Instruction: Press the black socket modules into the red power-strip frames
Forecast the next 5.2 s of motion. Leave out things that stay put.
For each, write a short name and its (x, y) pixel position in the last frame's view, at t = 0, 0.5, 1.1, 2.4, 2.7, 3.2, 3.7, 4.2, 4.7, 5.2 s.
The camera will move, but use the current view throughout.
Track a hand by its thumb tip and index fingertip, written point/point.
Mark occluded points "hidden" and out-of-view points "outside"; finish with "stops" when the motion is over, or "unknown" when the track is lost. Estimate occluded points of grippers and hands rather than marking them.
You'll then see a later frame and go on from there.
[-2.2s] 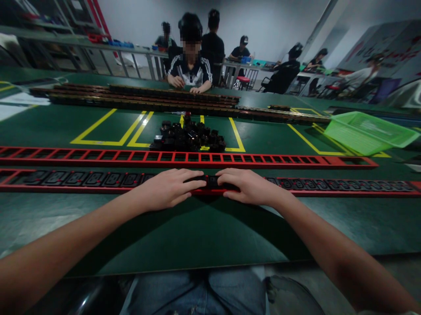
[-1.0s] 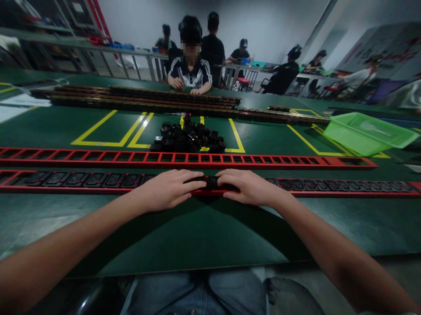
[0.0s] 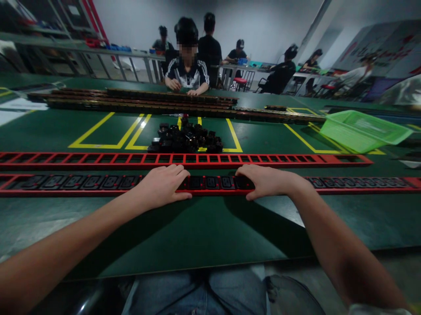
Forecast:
long red power-strip frame filled with black sockets: (212, 185) (203, 185) stops
left hand: (189, 193)/(186, 177) (171, 192)/(165, 179) (189, 194)/(191, 173) (187, 181)/(190, 175) (184, 179)/(189, 177) (190, 188)/(198, 180) (191, 190)/(200, 186) (193, 191)/(199, 186) (191, 185)/(193, 178) (191, 186)/(194, 177)
right hand: (248, 197)/(239, 180) (236, 194)/(232, 182) (226, 194)/(211, 175) (223, 194)/(207, 177) stops

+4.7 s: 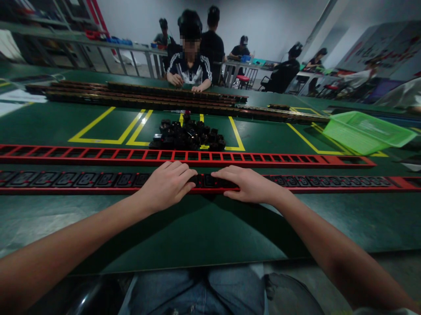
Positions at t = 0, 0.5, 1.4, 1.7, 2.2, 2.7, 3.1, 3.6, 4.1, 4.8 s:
left hand: (194, 183)/(196, 176) (193, 184)/(196, 175) (193, 185)/(196, 175) (194, 185)/(196, 176) (195, 189)/(202, 184) stops

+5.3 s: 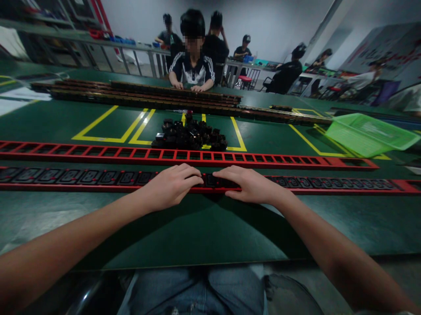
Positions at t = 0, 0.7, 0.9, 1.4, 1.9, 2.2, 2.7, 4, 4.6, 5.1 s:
right hand: (226, 193)/(212, 175) (226, 193)/(211, 175) (226, 193)/(211, 175) (226, 193)/(211, 175) (226, 193)/(212, 175) (226, 192)/(208, 176) (226, 193)/(214, 186) (226, 192)/(214, 185) (225, 192)/(215, 185) (225, 191)/(211, 182)

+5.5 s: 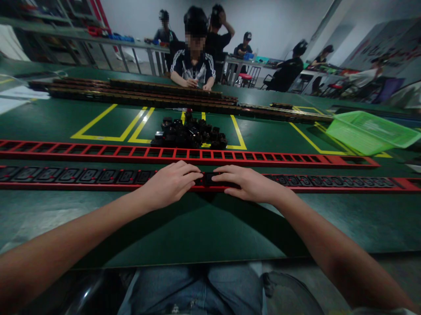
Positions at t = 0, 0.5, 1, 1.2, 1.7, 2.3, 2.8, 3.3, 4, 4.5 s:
long red power-strip frame filled with black sockets: (209, 180) (208, 180) (203, 179) (191, 178) (188, 176) (182, 176) stops
left hand: (194, 181)/(203, 176) (195, 190)/(208, 178) (188, 188)/(204, 172) (187, 184)/(192, 166) (193, 186)/(191, 170) (192, 186)/(187, 170) (192, 185)/(183, 172) (194, 186)/(195, 165) (194, 186)/(199, 165) (196, 185)/(199, 180)
right hand: (225, 189)/(210, 180) (228, 192)/(216, 169) (239, 191)/(234, 177) (222, 189)/(216, 169) (233, 190)/(229, 173) (220, 188)/(215, 169) stops

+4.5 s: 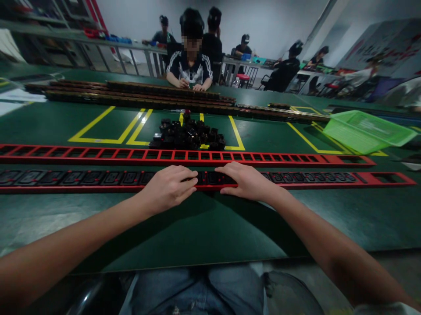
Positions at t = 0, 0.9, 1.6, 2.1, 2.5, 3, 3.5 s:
left hand: (195, 186)/(197, 182) (195, 186)/(204, 180) (195, 187)/(205, 177) (196, 188)/(205, 179) stops
right hand: (221, 191)/(214, 170) (221, 191)/(213, 169) (221, 189)/(207, 178) (222, 191)/(211, 176) (222, 190)/(217, 182) stops

